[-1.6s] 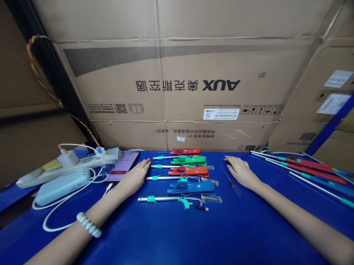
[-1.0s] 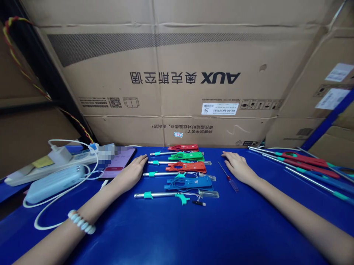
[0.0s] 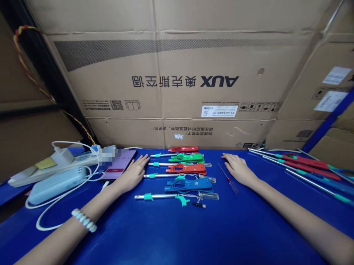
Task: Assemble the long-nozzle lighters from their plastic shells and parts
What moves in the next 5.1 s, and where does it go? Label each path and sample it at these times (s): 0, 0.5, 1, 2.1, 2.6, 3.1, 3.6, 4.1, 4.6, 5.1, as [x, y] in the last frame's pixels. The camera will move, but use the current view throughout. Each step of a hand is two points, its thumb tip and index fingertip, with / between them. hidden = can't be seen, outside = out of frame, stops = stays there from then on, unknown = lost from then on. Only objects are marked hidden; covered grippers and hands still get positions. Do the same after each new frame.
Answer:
blue lighter shell half (cover): [189, 185] [189, 185] [193, 184] [193, 180] [191, 190] [189, 192] [197, 192] [204, 192] [199, 193] [193, 194]
blue lighter shell half (base): [189, 189] [189, 189] [192, 189] [193, 196] [196, 206] [197, 206] [200, 209] stops
metal nozzle tube with igniter wires: [160, 197] [160, 197] hidden [154, 203] [149, 212] [147, 214] [166, 221] stops
green plastic trigger: [183, 200] [183, 200] [183, 200] hidden hidden [187, 230] stops
clear gas tank: [209, 196] [209, 196] [209, 196] [209, 196] [209, 196] [209, 196] [215, 223] [222, 231] [221, 208] [208, 193]
left hand: [143, 169]/[149, 158] [143, 168]/[149, 159] [170, 191]/[185, 184] [187, 227]/[195, 206] [187, 232]/[194, 221] [188, 232]/[193, 222] [191, 212]/[198, 209] [199, 189]/[203, 195] [200, 186]/[198, 191] [200, 189]/[196, 187]
right hand: [225, 162]/[221, 159] [226, 162]/[220, 159] [208, 181]/[203, 173] [208, 183]/[203, 177] [207, 197]/[202, 186] [208, 196]/[208, 193] [219, 232]/[223, 222] [220, 230]/[224, 222] [218, 210]/[221, 208] [208, 195]/[203, 192]

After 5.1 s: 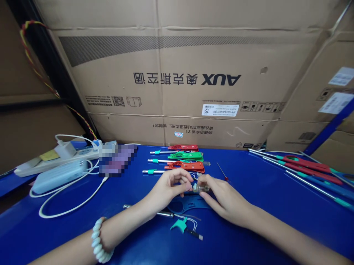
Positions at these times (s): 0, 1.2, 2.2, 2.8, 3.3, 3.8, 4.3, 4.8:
clear gas tank: [201, 188] [208, 196] [199, 191] [199, 192] [199, 194] [199, 193] [199, 193] [198, 187]
left hand: [196, 185]/[192, 183] [200, 191]/[192, 209] [196, 189]/[188, 206] [194, 192]/[190, 205] [193, 192]/[188, 207] [192, 194]/[188, 209] [190, 195]/[189, 211] [199, 190]/[192, 209]
right hand: [204, 192]/[199, 189] [200, 198]/[199, 197] [202, 194]/[199, 199] [200, 196]/[203, 204] [199, 199]/[202, 208] [201, 197]/[206, 208] [200, 196]/[204, 207] [201, 189]/[203, 199]

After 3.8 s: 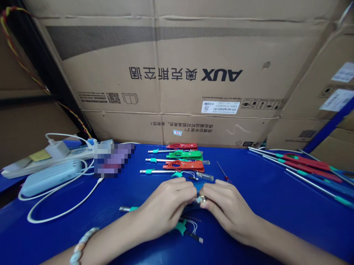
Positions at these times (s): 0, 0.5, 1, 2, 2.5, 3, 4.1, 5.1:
metal nozzle tube with igniter wires: [132, 210] [132, 210] [132, 210] [132, 210] [132, 210] [132, 210] [132, 210] [141, 211]
clear gas tank: [201, 199] [201, 200] [200, 191] [202, 189] [207, 171] [207, 167] [203, 181] [198, 204]
left hand: [192, 196]/[187, 212] [189, 197]/[188, 214] [199, 191]/[192, 212] [191, 199]/[188, 211] [186, 182]/[187, 188] [184, 177]/[189, 179] [201, 216]/[198, 221] [193, 201]/[191, 213]
right hand: [201, 199]/[207, 210] [200, 198]/[205, 210] [201, 191]/[203, 200] [205, 190]/[204, 195] [210, 170]/[209, 179] [210, 167]/[209, 176] [208, 188]/[201, 183] [206, 206]/[197, 202]

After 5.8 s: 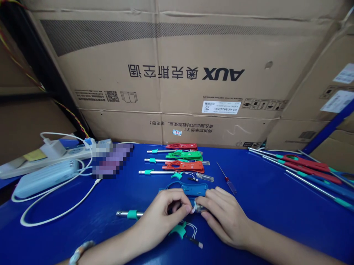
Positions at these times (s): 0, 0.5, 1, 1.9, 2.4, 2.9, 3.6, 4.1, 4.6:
blue lighter shell half (base): [194, 203] [194, 203] [194, 203] [194, 203] [194, 203] [194, 203] [194, 203] [187, 206] [185, 203]
metal nozzle tube with igniter wires: [140, 215] [140, 214] [141, 216] [139, 217] [138, 216] [139, 217] [136, 221] [161, 227] [161, 227]
clear gas tank: [198, 208] [197, 208] [197, 210] [196, 215] [196, 211] [196, 214] [196, 218] [199, 216] [197, 213]
left hand: [193, 206]/[189, 218] [191, 206]/[187, 219] [189, 207]/[185, 220] [189, 211]/[187, 226] [189, 207]/[187, 219] [189, 209]/[187, 221] [184, 217]/[186, 227] [174, 198]/[182, 204] [176, 193]/[179, 196]
right hand: [205, 211]/[196, 205] [204, 212]/[195, 206] [203, 214]/[195, 207] [204, 221]/[195, 214] [205, 216]/[195, 208] [203, 218]/[195, 211] [202, 224]/[194, 214] [202, 218]/[196, 216] [201, 217]/[195, 214]

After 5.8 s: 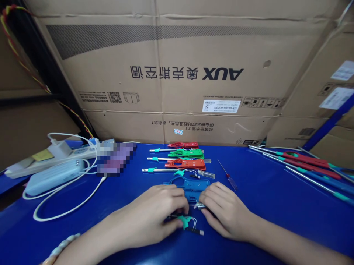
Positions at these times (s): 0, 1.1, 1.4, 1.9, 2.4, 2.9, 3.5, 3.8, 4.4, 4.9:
blue lighter shell half (base): [192, 197] [192, 197] [192, 197] [192, 197] [192, 197] [192, 197] [192, 197] [192, 197] [192, 197] [188, 208]
metal nozzle tube with igniter wires: [170, 216] [170, 216] [170, 216] [168, 215] [166, 214] [165, 213] [160, 208] [159, 193] [163, 198] [161, 197]
green plastic trigger: [184, 220] [184, 209] [182, 201] [187, 224] [182, 230] [178, 231] stops
clear gas tank: [201, 205] [200, 206] [200, 207] [201, 206] [201, 202] [202, 205] [206, 196] [211, 185] [206, 197] [215, 192]
left hand: [180, 222]/[186, 220] [180, 206]/[186, 209] [179, 198]/[183, 200] [190, 227]/[192, 229] [181, 238]/[186, 234] [172, 215]/[176, 213] [163, 207]/[168, 210] [166, 192]/[172, 194] [163, 198]/[171, 200] [167, 199]/[174, 200]
right hand: [205, 208]/[199, 205] [203, 210]/[197, 206] [204, 210]/[198, 207] [204, 210]/[199, 208] [205, 206]/[200, 203] [204, 209]/[198, 206] [209, 201]/[204, 199] [211, 188]/[206, 185] [207, 201]/[202, 200] [213, 196]/[208, 192]

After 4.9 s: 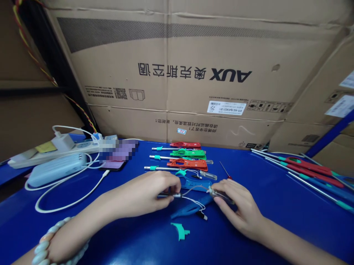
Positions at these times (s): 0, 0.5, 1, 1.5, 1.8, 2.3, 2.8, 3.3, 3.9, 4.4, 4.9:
clear gas tank: [218, 194] [212, 204] [212, 197] [214, 189] [209, 197] [209, 200] [208, 202] [207, 202] [207, 201] stops
left hand: [170, 197]/[176, 199] [168, 202]/[175, 204] [167, 204]/[176, 206] [173, 193]/[177, 195] [172, 197]/[175, 199] [168, 197]/[172, 200] [167, 194]/[172, 196] [167, 195]/[172, 198] [167, 197]/[171, 199] [168, 195]/[168, 201] [169, 195]/[174, 202]
right hand: [216, 197]/[211, 193] [211, 206]/[207, 207] [208, 199]/[207, 203] [210, 189]/[207, 190] [210, 199]/[203, 198] [210, 203]/[207, 203] [210, 203]/[205, 204] stops

